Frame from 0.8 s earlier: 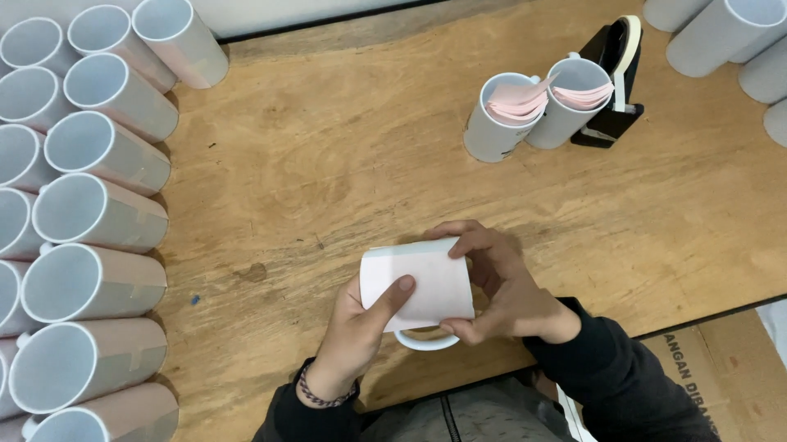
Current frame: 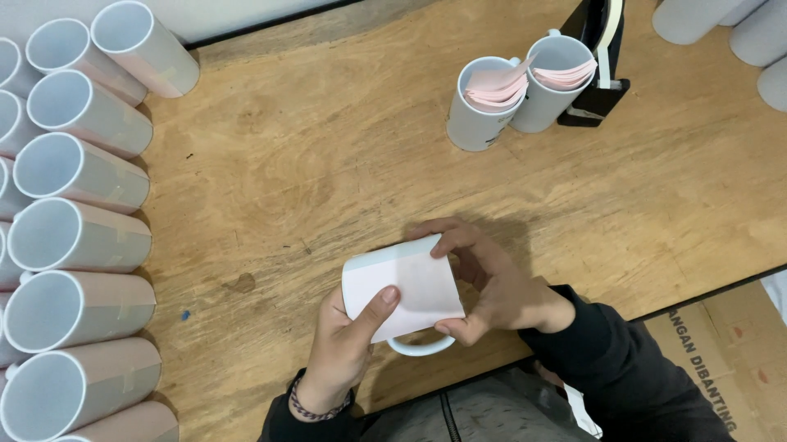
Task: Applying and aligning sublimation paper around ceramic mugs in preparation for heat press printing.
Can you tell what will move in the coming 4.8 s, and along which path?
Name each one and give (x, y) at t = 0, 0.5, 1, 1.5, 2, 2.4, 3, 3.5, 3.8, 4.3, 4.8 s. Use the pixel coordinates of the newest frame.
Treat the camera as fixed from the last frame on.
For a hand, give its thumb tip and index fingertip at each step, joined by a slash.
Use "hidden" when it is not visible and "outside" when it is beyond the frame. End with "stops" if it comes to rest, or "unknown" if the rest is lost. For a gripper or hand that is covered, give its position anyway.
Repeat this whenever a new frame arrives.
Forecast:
white mug wrapped in pale pink sublimation paper: (403, 291) (403, 293) (402, 293) (399, 290) (393, 290) (391, 293) (393, 300) (398, 305) (402, 311) (400, 313) (405, 317)
small piece of tape: hidden hidden hidden hidden hidden (613, 92) (608, 116) (436, 316) (424, 303) (419, 303) (412, 285)
left hand: (393, 291)/(402, 270) (394, 300)/(400, 266) (391, 298)/(399, 271) (382, 292)/(391, 266) (376, 292)/(385, 266) (373, 294)/(387, 268) (378, 302)/(394, 275) (411, 334)/(420, 304) (414, 344)/(421, 316) (418, 354)/(429, 341) (425, 362)/(436, 347)
right hand: (440, 329)/(437, 259) (443, 330)/(438, 265) (442, 331)/(437, 265) (648, 62)/(642, 67) (620, 67)/(626, 71) (619, 90)/(621, 89) (612, 109)/(609, 125) (437, 300)/(434, 310) (424, 297)/(423, 297) (423, 309)/(463, 249) (431, 333)/(423, 307)

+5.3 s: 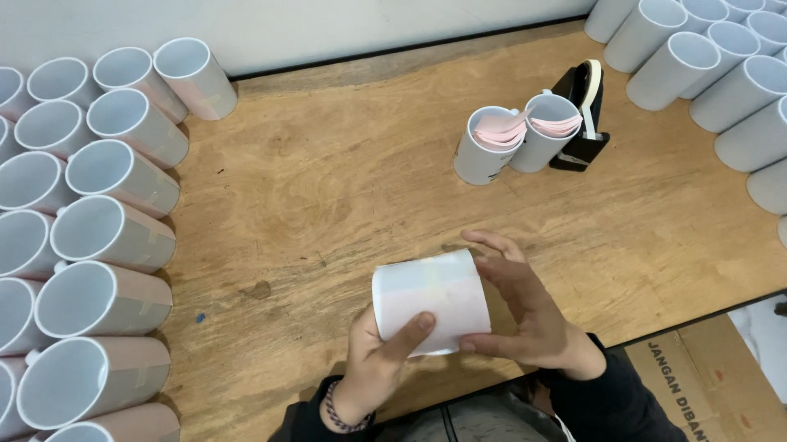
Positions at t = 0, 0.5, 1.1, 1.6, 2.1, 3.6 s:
white mug wrapped in pale pink sublimation paper: (430, 302) (433, 294) (438, 292) (435, 289) (424, 286) (415, 283)
left hand: (428, 317)/(436, 299) (420, 303)/(423, 284) (420, 327)/(416, 299) (427, 325)/(418, 293) (417, 317)/(410, 285) (410, 314)/(398, 274)
right hand: (462, 341)/(474, 263) (462, 323)/(468, 254) (485, 330)/(484, 251) (477, 321)/(478, 250) (603, 169)/(600, 153) (592, 143)/(586, 158)

